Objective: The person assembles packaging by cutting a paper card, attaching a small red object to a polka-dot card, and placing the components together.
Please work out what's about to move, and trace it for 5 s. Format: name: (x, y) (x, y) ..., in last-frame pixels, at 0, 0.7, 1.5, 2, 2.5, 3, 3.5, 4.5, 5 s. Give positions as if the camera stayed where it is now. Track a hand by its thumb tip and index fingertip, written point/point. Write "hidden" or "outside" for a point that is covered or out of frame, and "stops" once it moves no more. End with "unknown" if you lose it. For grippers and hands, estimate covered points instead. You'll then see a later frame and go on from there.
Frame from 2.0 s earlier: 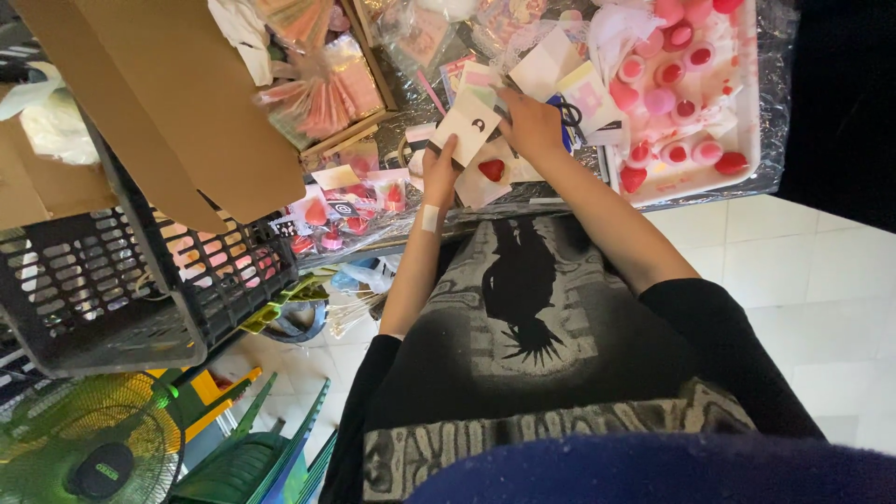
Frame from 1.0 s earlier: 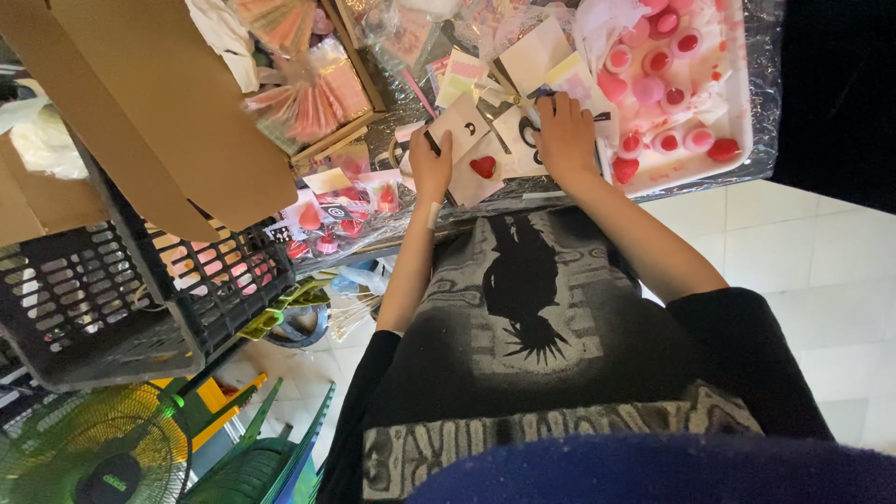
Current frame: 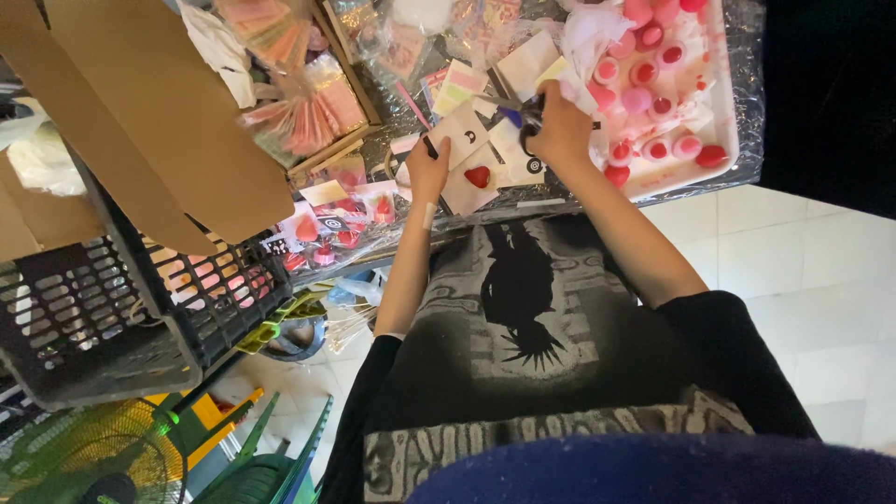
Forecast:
polka-dot card with white back: (456, 136) (416, 130) stops
black-handled scissors: (519, 112) (489, 159) (476, 158) stops
left hand: (447, 138)/(437, 136) (409, 141)/(405, 135) (427, 144)/(411, 130) stops
right hand: (528, 131)/(542, 92) (483, 182)/(486, 178) (472, 181)/(475, 181) stops

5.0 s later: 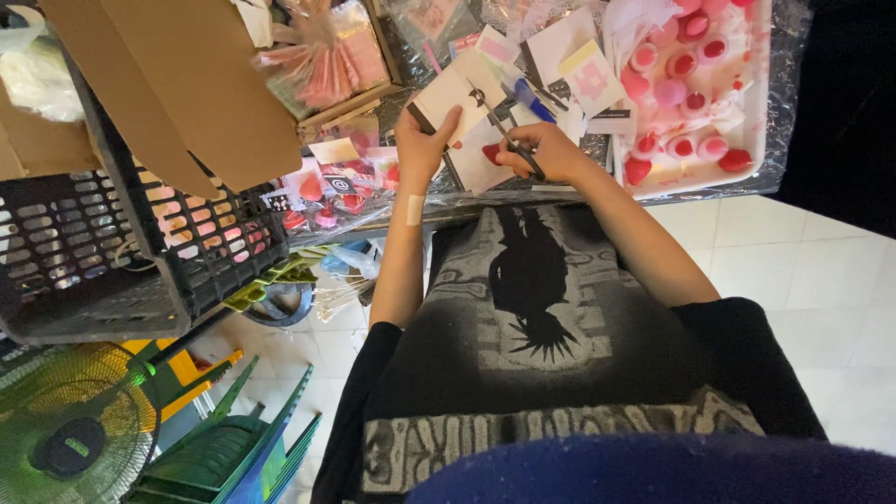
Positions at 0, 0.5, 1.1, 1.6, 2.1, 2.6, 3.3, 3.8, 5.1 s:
polka-dot card with white back: (449, 101) (449, 100) (448, 98) (453, 99) (454, 99) (460, 102) (463, 105) (467, 112) (467, 112)
left hand: (457, 109)/(445, 95) (457, 109)/(445, 95) (455, 108)/(442, 97) (463, 109)/(451, 97) (464, 110)/(456, 100) (472, 112)/(464, 102) (474, 114)/(464, 97) (474, 119)/(468, 107) (470, 117)/(465, 109)

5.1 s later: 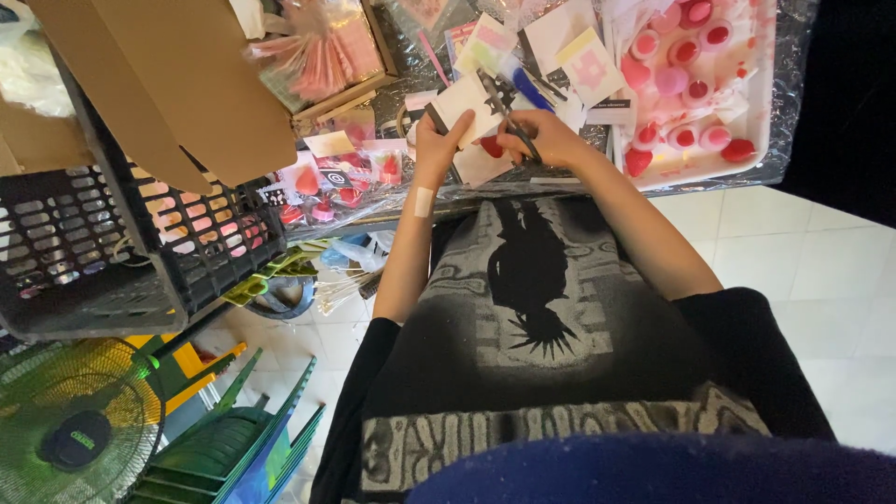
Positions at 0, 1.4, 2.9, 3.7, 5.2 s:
polka-dot card with white back: (465, 108) (498, 102) (496, 115) (475, 93) (472, 90)
black-handled scissors: (511, 123) (557, 159) (557, 159) (564, 140) (524, 119)
left hand: (469, 113)/(464, 105) (483, 150)/(464, 109) (496, 149)/(457, 87) (465, 89)/(464, 85) (467, 87)/(460, 81)
right hand: (498, 141)/(501, 142) (526, 92)/(522, 82) (520, 109)/(516, 94) (583, 138)/(583, 114) (515, 142)/(505, 121)

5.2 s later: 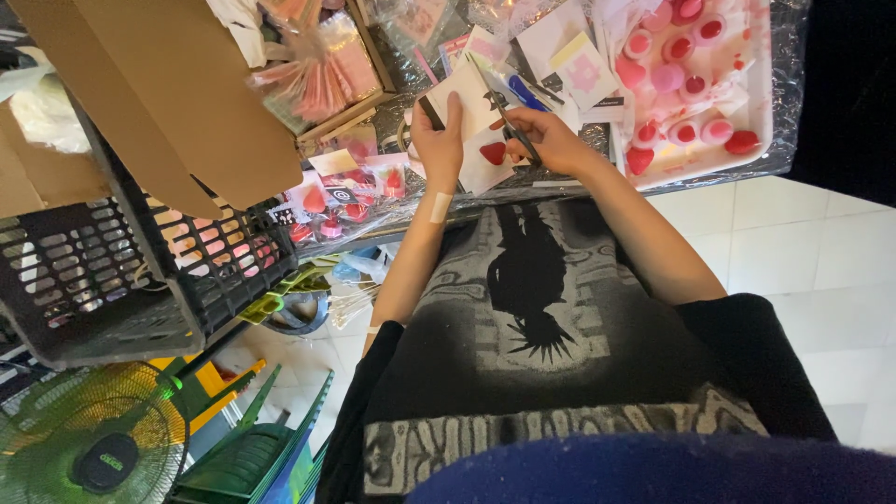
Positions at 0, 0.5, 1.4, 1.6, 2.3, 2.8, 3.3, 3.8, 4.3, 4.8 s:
polka-dot card with white back: (459, 99) (457, 100) (458, 101) (458, 101) (457, 101) (446, 110) (443, 118) (447, 137) (458, 145) (457, 136)
black-handled scissors: (510, 125) (507, 124) (506, 125) (505, 125) (506, 127) (537, 151) (529, 141) (601, 149) stops
small clear plastic bag: hidden hidden hidden hidden hidden hidden hidden hidden (541, 84) (555, 97)
left hand: (453, 97)/(446, 92) (452, 96)/(445, 92) (451, 95)/(443, 90) (452, 94)/(443, 90) (449, 97)/(442, 93) (432, 105)/(433, 98) (445, 129)/(445, 111) (454, 160)/(454, 140) (463, 162)/(433, 125) (459, 145)/(461, 139)
right hand: (504, 147)/(494, 128) (501, 147)/(489, 129) (500, 148)/(489, 130) (498, 145)/(489, 130) (493, 149)/(488, 126) (544, 171)/(549, 148) (540, 135)/(548, 135) (512, 77)/(515, 70) (563, 66)/(551, 71) (589, 72)/(589, 75)

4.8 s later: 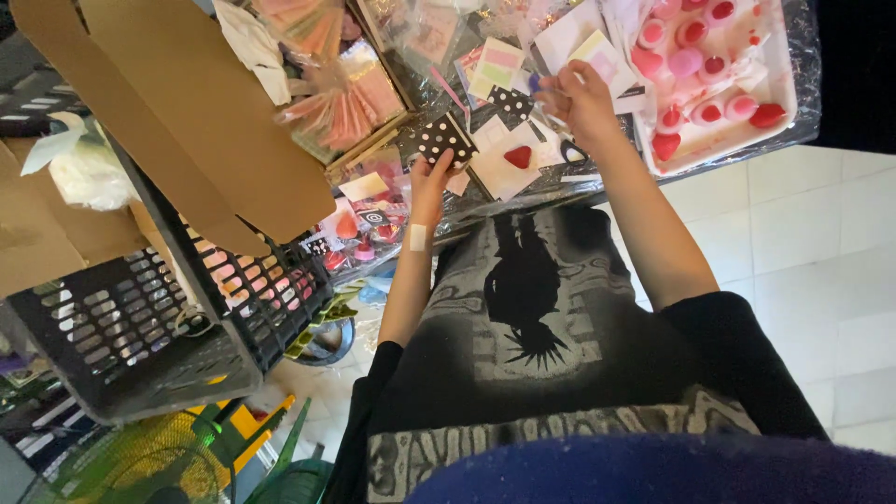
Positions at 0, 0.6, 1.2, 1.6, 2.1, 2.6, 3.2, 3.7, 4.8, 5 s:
polka-dot card with white back: (445, 143) (460, 129) (465, 142) (496, 112) (476, 146) (480, 146) (456, 132) (457, 128) (473, 155) (487, 163)
small red strawberry-shaped object: (518, 157) (520, 143) (522, 127) (547, 100) (515, 126) (522, 124) (479, 131) (470, 136) (531, 126) (549, 112)
small clear plastic bag: (536, 95) (486, 163) (455, 154) (451, 141) (456, 118) (478, 139) (459, 122) (459, 132) (473, 168) (473, 153)
left hand: (448, 152)/(450, 145) (466, 142)/(466, 134) (470, 156)/(420, 113) (440, 141)/(439, 121) (470, 143)/(441, 116) (470, 144)/(475, 139) (458, 137)/(457, 125) (452, 139)/(455, 125) (475, 156)/(463, 142) (487, 165)/(472, 139)
right hand: (566, 67)/(567, 70) (498, 177)/(494, 153) (497, 133)/(503, 124) (519, 104)/(522, 110) (493, 129)/(494, 131) (500, 136)/(501, 125) (470, 146)/(481, 124) (463, 149)/(475, 125) (513, 138)/(521, 133) (533, 129)/(540, 129)

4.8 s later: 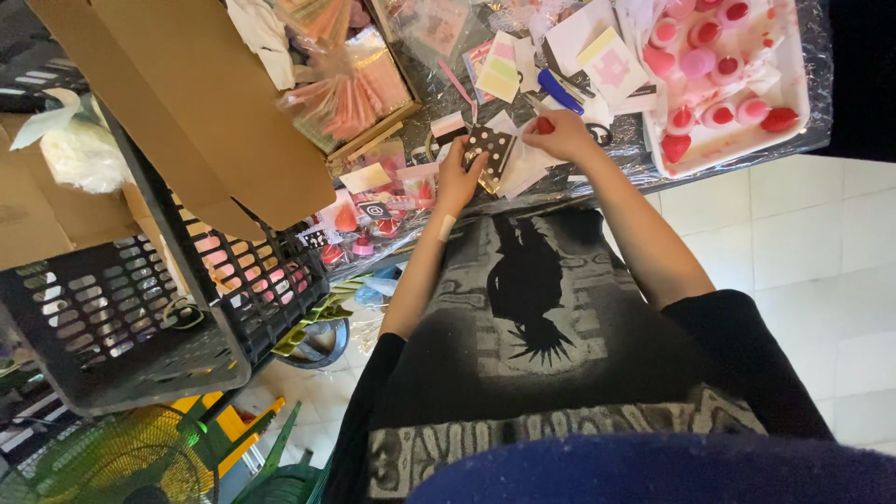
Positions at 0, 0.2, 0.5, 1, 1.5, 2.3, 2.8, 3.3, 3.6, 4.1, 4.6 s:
polka-dot card with white back: (487, 150) (502, 159) stops
small red strawberry-shaped object: (543, 126) (563, 112) (556, 121) (541, 136) (522, 102) (508, 130) (511, 126) (505, 133) (511, 139) stops
small clear plastic bag: (484, 165) (485, 150) (502, 143) (506, 162) (489, 150) (494, 159) (496, 157) (488, 154) (490, 157) (498, 158) (500, 160)
left hand: (487, 153)/(475, 139) (499, 163)/(485, 136) (514, 142)/(500, 120) (508, 170)/(500, 140) (500, 157)/(488, 143) (494, 163)/(485, 144) (491, 164)/(488, 144) (489, 154)/(480, 136) (493, 163)/(482, 135) (496, 165)/(487, 135) (488, 151)/(492, 144)
right hand: (526, 137)/(533, 132) (546, 128)/(553, 129) (537, 138)/(545, 136) (522, 167)/(527, 161) (522, 105)/(516, 93) (512, 122)/(500, 124) (517, 121)/(504, 117) (514, 129)/(502, 122) (520, 129)/(504, 129) stops

